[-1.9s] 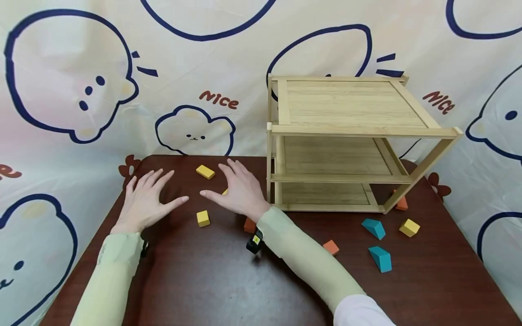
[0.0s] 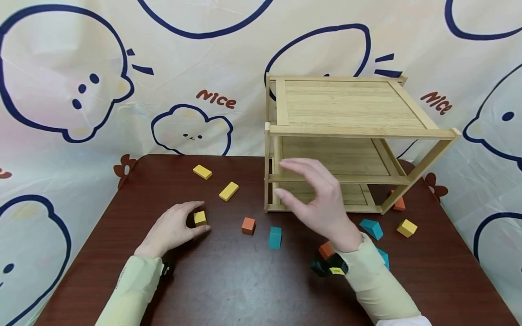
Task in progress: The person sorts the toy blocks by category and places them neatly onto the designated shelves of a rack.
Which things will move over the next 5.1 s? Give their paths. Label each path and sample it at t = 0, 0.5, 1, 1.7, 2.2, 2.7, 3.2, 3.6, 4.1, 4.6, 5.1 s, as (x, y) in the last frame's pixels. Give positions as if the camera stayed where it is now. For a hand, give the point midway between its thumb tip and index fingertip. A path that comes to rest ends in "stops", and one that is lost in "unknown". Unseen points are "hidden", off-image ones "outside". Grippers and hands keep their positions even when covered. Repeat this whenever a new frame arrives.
yellow cube block: (200, 218) (200, 218) (199, 216) (200, 215) (204, 213) (210, 206) (219, 201) (225, 198) (231, 199) (239, 200) (245, 199)
left hand: (202, 215) (199, 219) (198, 217) (198, 217) (202, 214) (208, 209) (217, 202) (223, 201) (229, 202) (237, 202) (244, 201)
right hand: (274, 176) (343, 145) (398, 124) (427, 106) (408, 116) (402, 118) stops

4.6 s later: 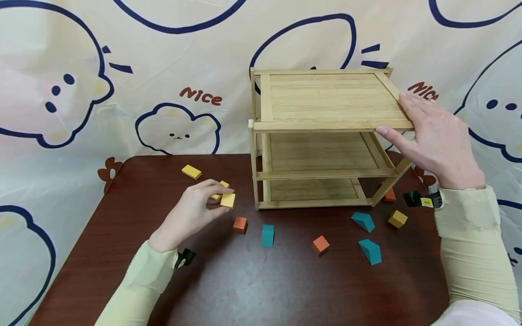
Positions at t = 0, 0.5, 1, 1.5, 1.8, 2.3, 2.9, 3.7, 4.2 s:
yellow cube block: (228, 200) (233, 199) (240, 198) (248, 193) (256, 189) (270, 179) (289, 167) (303, 137) (306, 115)
left hand: (226, 202) (232, 201) (238, 201) (247, 196) (255, 192) (269, 181) (287, 170) (302, 140) (305, 117)

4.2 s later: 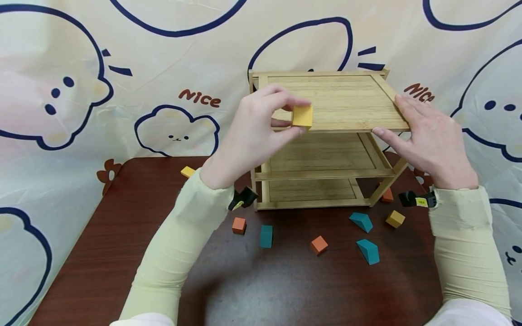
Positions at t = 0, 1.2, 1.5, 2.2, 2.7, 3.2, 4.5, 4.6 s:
yellow cube block: (302, 115) (290, 103) (289, 108) stops
left hand: (302, 117) (289, 105) (287, 107) (286, 95) (276, 91) (264, 103) (209, 151) (209, 154)

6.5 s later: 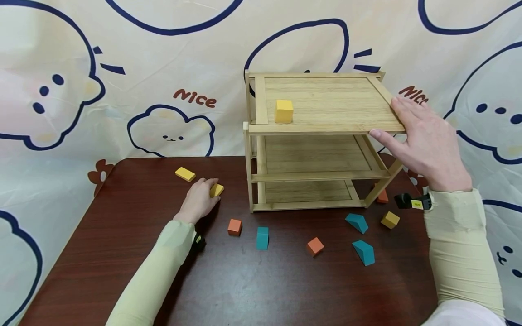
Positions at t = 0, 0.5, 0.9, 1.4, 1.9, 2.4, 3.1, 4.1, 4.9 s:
left hand: (213, 189) (211, 191) (210, 187) (212, 186) (215, 187) (218, 188) (220, 187) stops

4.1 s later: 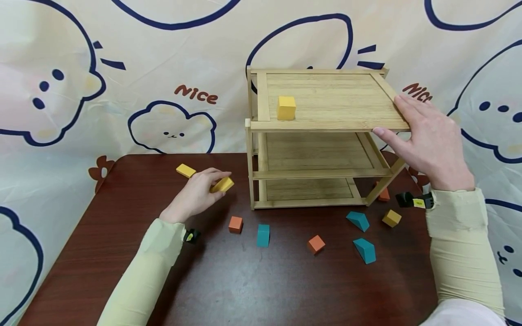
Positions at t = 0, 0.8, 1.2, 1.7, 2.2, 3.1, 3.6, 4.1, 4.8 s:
yellow rectangular block: (223, 186) (225, 186) (226, 189) (227, 189) (232, 193) (249, 199) (261, 198) (276, 195) (289, 185)
left hand: (222, 184) (225, 185) (226, 188) (227, 188) (232, 192) (250, 198) (264, 197) (278, 193) (290, 183)

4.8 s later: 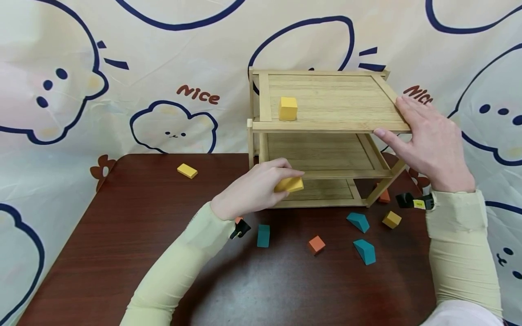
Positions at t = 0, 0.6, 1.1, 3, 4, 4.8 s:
yellow rectangular block: (290, 185) (296, 174) (295, 165) stops
left hand: (291, 183) (296, 173) (289, 161) (294, 169) (224, 173) (183, 160)

